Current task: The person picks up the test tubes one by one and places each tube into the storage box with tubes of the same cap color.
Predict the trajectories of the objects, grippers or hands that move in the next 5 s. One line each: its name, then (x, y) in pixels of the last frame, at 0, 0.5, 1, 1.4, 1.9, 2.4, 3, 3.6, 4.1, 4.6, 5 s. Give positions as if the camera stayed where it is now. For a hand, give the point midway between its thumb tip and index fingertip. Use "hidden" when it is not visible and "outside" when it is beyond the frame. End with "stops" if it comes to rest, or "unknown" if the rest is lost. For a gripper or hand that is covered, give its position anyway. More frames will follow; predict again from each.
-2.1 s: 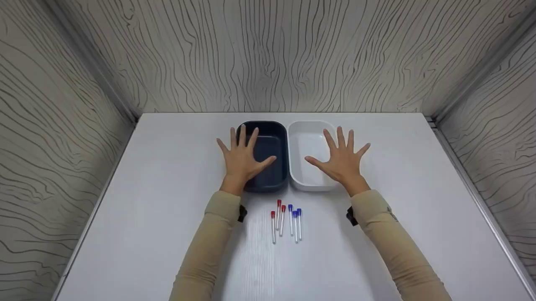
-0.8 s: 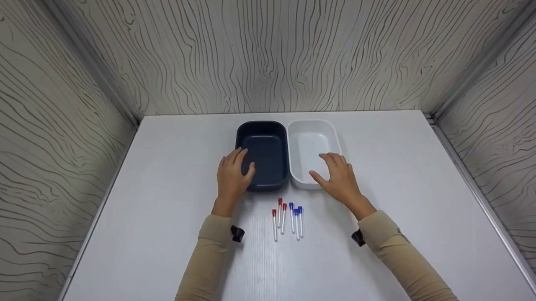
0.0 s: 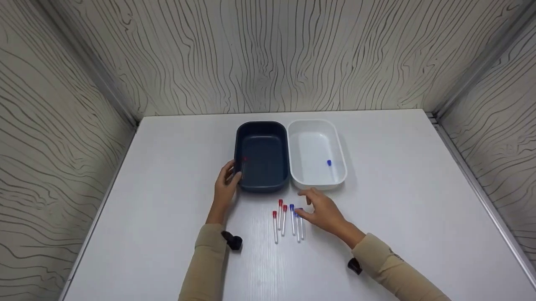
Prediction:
red-capped test tube: (284, 220) (284, 220) (284, 220) (284, 219) (286, 213) (283, 195) (275, 178) (265, 173) (259, 169) (256, 170) (254, 174)
right hand: (302, 210) (293, 224) (291, 226) (290, 227) (291, 220) (289, 203) (281, 185) (271, 180) (265, 176) (263, 177) (263, 182)

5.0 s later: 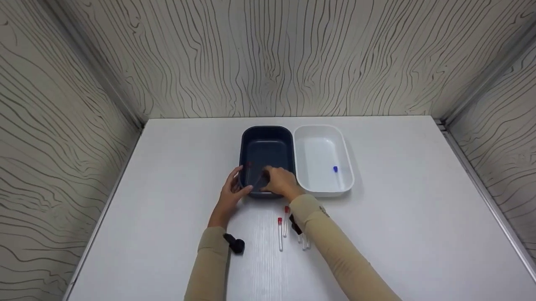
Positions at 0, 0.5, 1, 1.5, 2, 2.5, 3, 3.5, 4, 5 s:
red-capped test tube: (286, 222) (286, 222) (286, 222) (286, 222) (286, 222) (286, 222) (286, 221) (286, 221) (287, 218) (279, 199)
right hand: (268, 187) (269, 184) (273, 189) (278, 203) (286, 218) (291, 225) (291, 228) (291, 229) (293, 226) (284, 206)

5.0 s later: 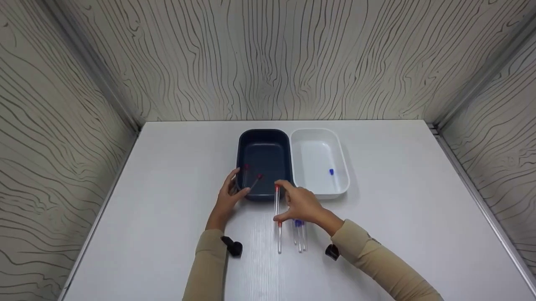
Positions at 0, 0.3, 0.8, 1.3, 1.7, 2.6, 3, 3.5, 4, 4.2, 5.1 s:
red-capped test tube: (276, 201) (274, 195) (270, 183) (267, 177) (263, 177) (262, 181) stops
right hand: (281, 208) (278, 201) (275, 190) (271, 183) (268, 182) (267, 187) (267, 187) (265, 187) (267, 192) (270, 194) (280, 224)

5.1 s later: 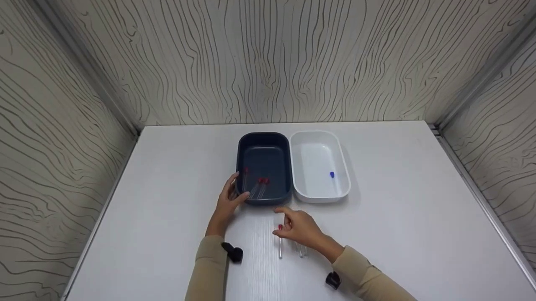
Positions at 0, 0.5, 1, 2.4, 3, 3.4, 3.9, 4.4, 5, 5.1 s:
red-capped test tube: (281, 242) (281, 242) (281, 242) (278, 240) (275, 235) (273, 231) (270, 219) (267, 206) (266, 191) (266, 190)
right hand: (280, 229) (284, 241) (285, 248) (283, 247) (280, 242) (278, 237) (274, 226) (271, 212) (271, 197) (271, 195)

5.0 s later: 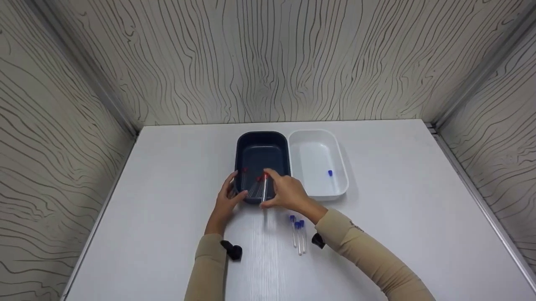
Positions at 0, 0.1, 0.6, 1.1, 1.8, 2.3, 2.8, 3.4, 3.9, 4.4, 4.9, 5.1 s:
red-capped test tube: (265, 189) (264, 188) (263, 184) (260, 181) (257, 181) (257, 182) (258, 183) stops
right hand: (269, 195) (269, 194) (268, 190) (265, 186) (262, 186) (263, 187) (264, 189) (263, 187) (264, 188) (275, 193) (299, 197) (311, 196)

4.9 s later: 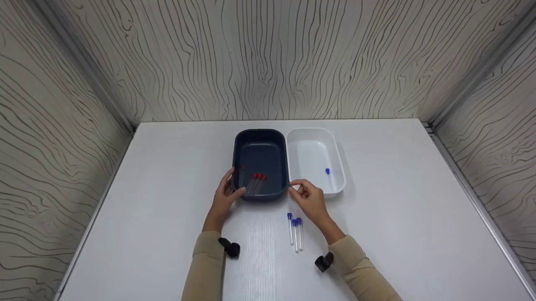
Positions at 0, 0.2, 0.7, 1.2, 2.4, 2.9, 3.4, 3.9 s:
left hand: (246, 185) (245, 185) (245, 185) (247, 191) (269, 222) (293, 232) (296, 236) (296, 236)
right hand: (296, 194) (308, 194) (336, 193) (342, 190) stops

